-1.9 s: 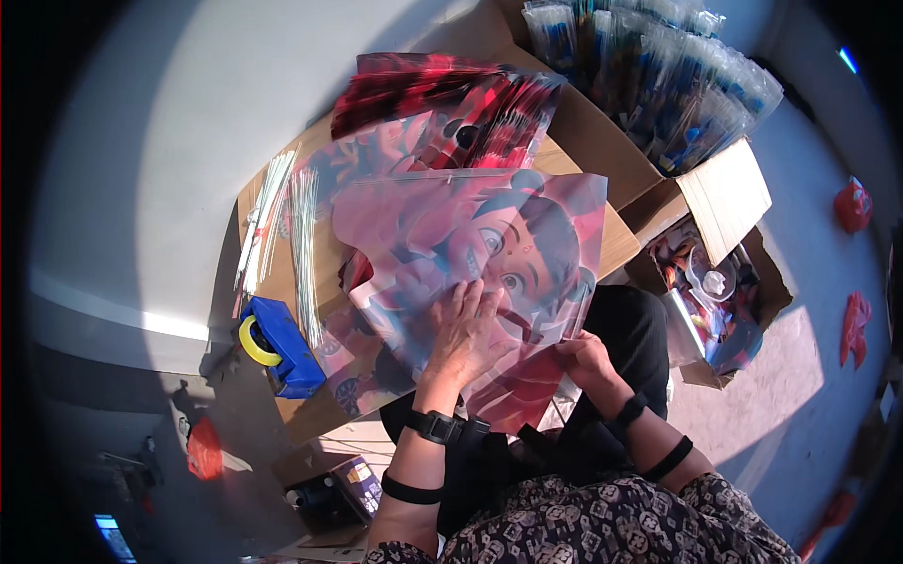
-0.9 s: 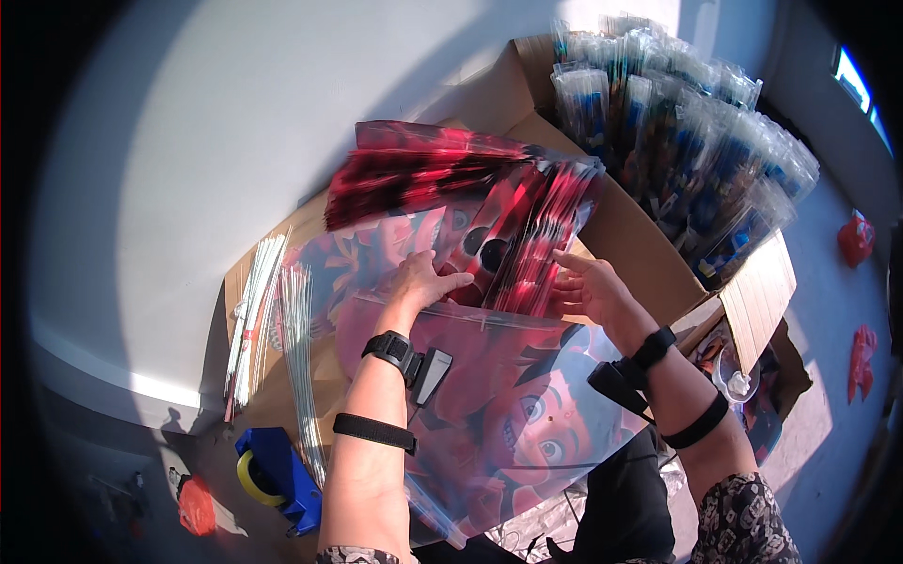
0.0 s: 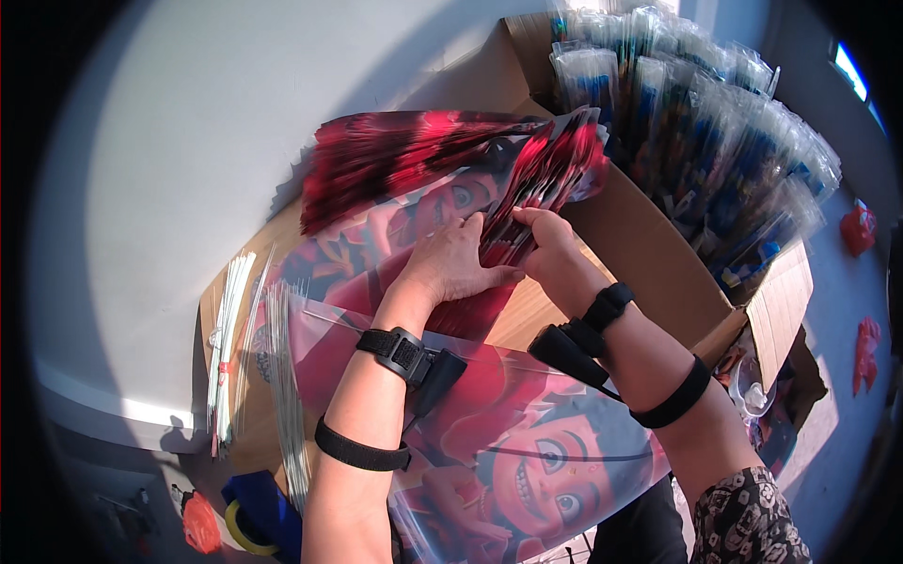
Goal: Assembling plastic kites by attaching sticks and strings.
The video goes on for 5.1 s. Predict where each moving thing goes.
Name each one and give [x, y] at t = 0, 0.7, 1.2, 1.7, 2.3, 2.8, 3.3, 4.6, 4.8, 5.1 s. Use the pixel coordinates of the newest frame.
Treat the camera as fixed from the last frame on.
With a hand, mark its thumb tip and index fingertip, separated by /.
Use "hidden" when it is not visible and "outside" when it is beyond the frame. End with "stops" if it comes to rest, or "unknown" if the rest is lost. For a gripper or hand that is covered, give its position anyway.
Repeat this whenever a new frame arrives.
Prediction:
stack of folded red kite sheets: [529, 204] [523, 209] [494, 246] [477, 246] [513, 257] [513, 257] [513, 257] [559, 271] [553, 266] [496, 232]
stack of folded red kite sheets: [402, 158] [402, 158] [384, 159] [379, 151] [423, 271] [418, 261] [421, 275] [433, 255] [428, 254] [406, 202]
left hand: [505, 266]/[475, 224] [464, 293]/[466, 238] [491, 335]/[488, 269] [498, 334]/[501, 274] [525, 331]/[506, 274] [442, 317]/[428, 250] [442, 319]/[447, 264] [449, 347]/[428, 296] [440, 323]/[437, 305] [397, 250]/[398, 241]
right hand: [511, 212]/[514, 208] [501, 273]/[529, 290] [469, 173]/[449, 109] [454, 158]/[454, 144] [498, 179]/[499, 165] [514, 196]/[495, 191] [486, 150]/[491, 139] [522, 324]/[516, 334] [505, 326]/[510, 321] [468, 267]/[467, 267]

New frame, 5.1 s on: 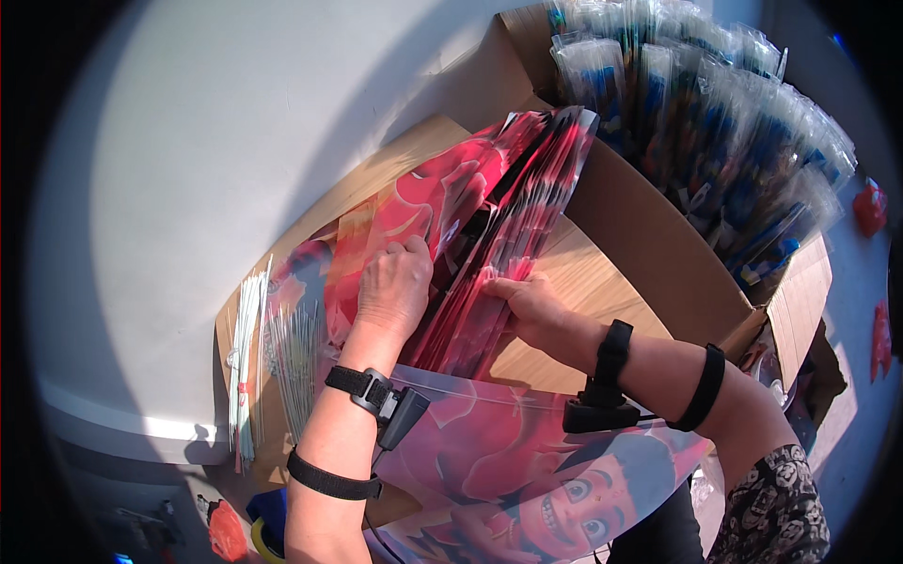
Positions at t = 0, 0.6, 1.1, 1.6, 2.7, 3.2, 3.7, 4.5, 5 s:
cartoon-printed plastic kite sheet: [508, 479] [508, 479] [498, 477] [496, 447] [481, 465] [489, 460] [489, 461] [477, 481] [497, 460]
stack of folded red kite sheets: [508, 247] [446, 231] [439, 263] stops
stack of folded red kite sheets: [416, 211] [375, 183] stops
blue tape dispenser with yellow roll: [268, 525] [268, 525] [268, 525] [268, 525] [268, 525] [268, 525] [268, 525] [268, 525] [286, 529]
left hand: [408, 267]/[408, 259] [464, 349]/[452, 295] [433, 375]/[431, 344] [534, 526]/[491, 477] [414, 491]/[395, 479] [404, 482]/[399, 479] [413, 510]/[374, 488] [478, 538]/[441, 516] outside
right hand: [482, 281]/[481, 280] [510, 234]/[520, 246] [563, 409]/[571, 393] [552, 363]/[557, 342] [560, 513]/[559, 476] [568, 476]/[573, 434] [609, 411]/[610, 364] [624, 484]/[632, 451] [633, 473]/[634, 445]

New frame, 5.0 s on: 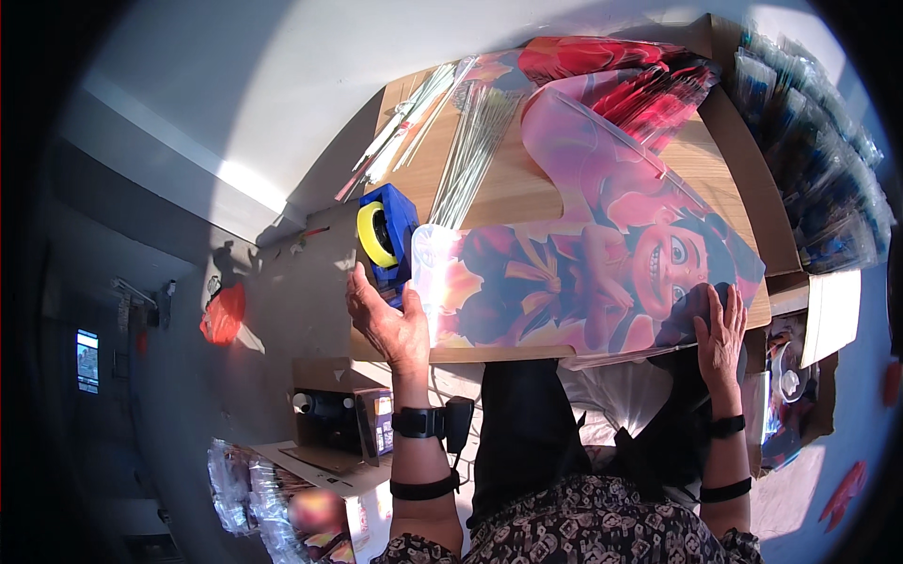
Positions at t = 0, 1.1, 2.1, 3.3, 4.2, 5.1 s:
blue tape dispenser with yellow roll: [385, 240] [379, 229] [362, 226] stops
thin white kite stick: hidden hidden [436, 128] [651, 272] [666, 276] [691, 268]
left hand: [407, 288]/[357, 265] [371, 202]/[349, 176] [417, 166]/[409, 166] [583, 283]/[587, 280] [608, 281]/[607, 278] [641, 273]/[649, 266]
right hand: [702, 320]/[714, 288] [706, 328]/[714, 294] [627, 340]/[635, 312] [700, 315]/[706, 307] [687, 281]/[693, 277] [686, 281]/[691, 278]

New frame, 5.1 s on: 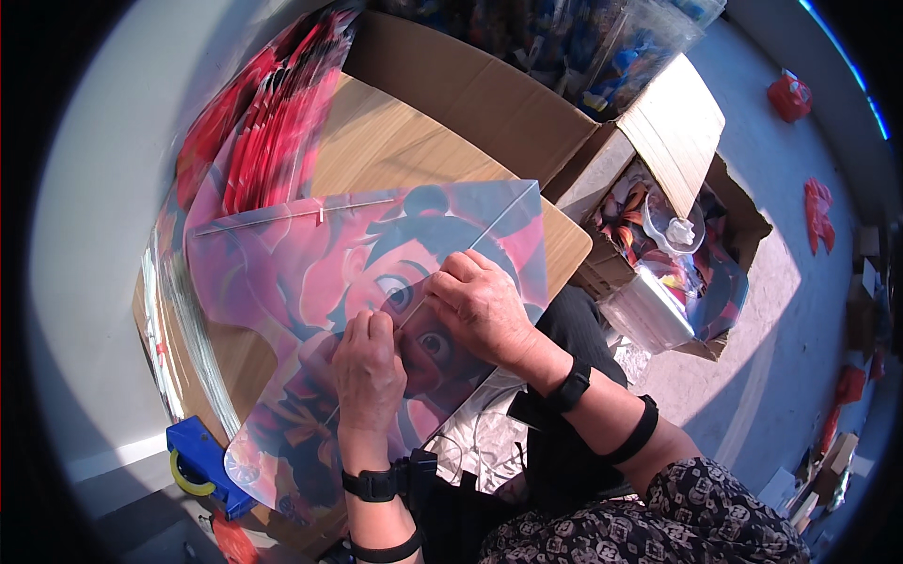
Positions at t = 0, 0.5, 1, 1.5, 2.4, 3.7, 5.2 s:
thin white kite stick: [437, 279] [417, 315] [418, 315] [418, 314] [431, 303] [439, 297] [420, 310]
left hand: [386, 339]/[385, 330] [267, 433]/[245, 418] [264, 421]/[254, 419] [258, 422]/[249, 420] [344, 416]/[338, 414] [343, 417]/[337, 418] [330, 466]/[317, 466]
right hand: [441, 302]/[445, 293] [451, 290]/[450, 280] [449, 293]/[447, 280] [448, 295]/[446, 284] [443, 301]/[439, 295] [435, 316]/[436, 308] [457, 280]/[452, 270]

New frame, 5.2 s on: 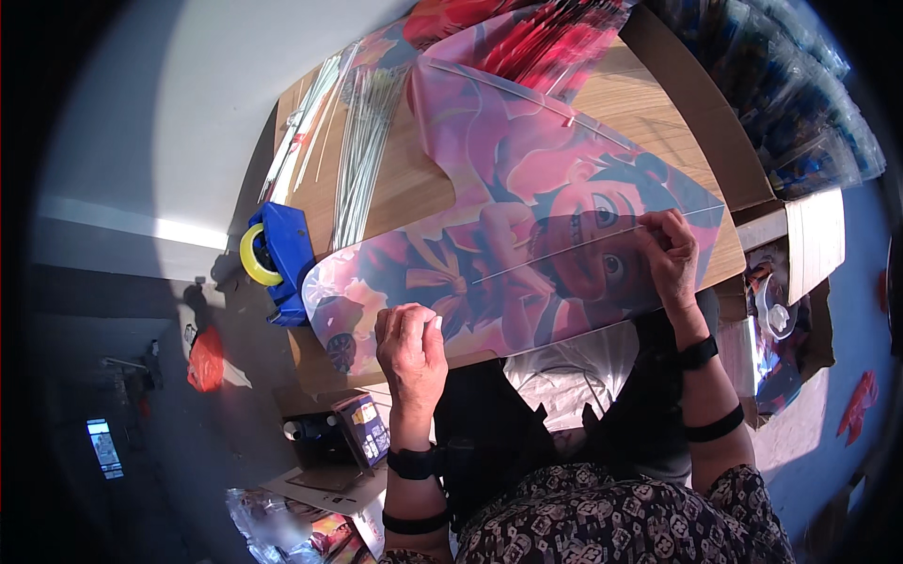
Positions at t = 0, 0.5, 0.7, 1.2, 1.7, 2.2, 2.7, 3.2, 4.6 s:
thin white kite stick: [607, 237] [588, 243] stops
thin white kite stick: hidden hidden hidden hidden [323, 121] [344, 209] [394, 431] [377, 433] [370, 458]
left hand: [435, 325]/[427, 316] [289, 362]/[290, 364] [265, 339]/[266, 340] [360, 175]/[338, 174] [323, 171]/[321, 174] [359, 263]/[362, 277] [379, 451]/[387, 455] [273, 300]/[277, 305] [418, 532]/[419, 537]
right hand: [641, 233]/[642, 224] [617, 255]/[616, 256] [555, 306]/[558, 308] [480, 349]/[482, 342] [477, 358]/[475, 349] [466, 329]/[466, 320] [408, 458]/[408, 463] [402, 468]/[406, 475] [383, 478]/[391, 485]

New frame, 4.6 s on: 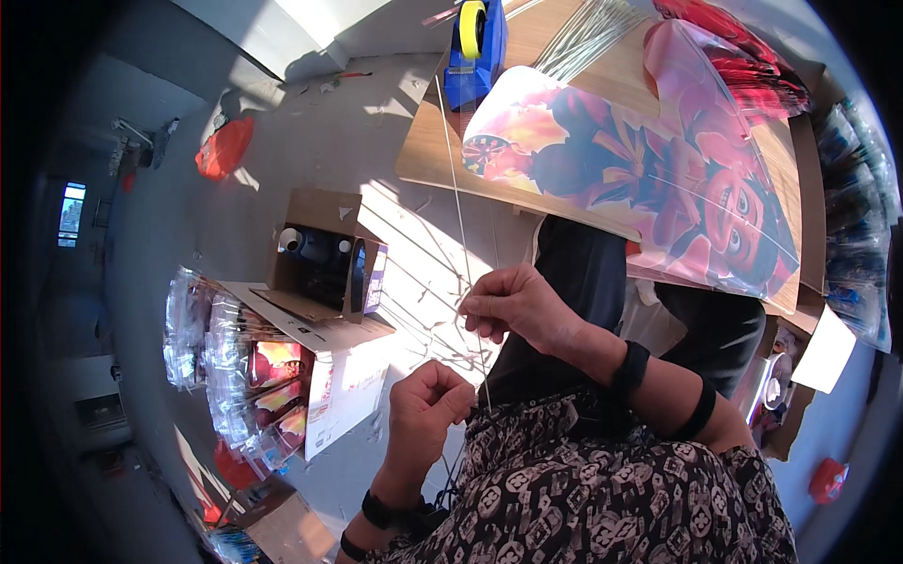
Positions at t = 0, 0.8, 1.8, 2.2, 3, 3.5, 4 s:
thin white kite stick: [467, 268] [454, 227] [451, 240] [455, 248] [444, 241] [469, 182] [734, 220]
left hand: [467, 388]/[463, 397] [456, 401]/[450, 397] [451, 405]/[447, 403] [445, 408]/[442, 407] [412, 375]/[410, 374] [562, 220]/[556, 218] [613, 175]/[613, 175]
right hand: [464, 301]/[464, 315] [454, 177]/[455, 165] [471, 90]/[473, 90] [472, 108]/[470, 123] [583, 95]/[592, 98] [801, 285]/[799, 288] [801, 279]/[800, 286]

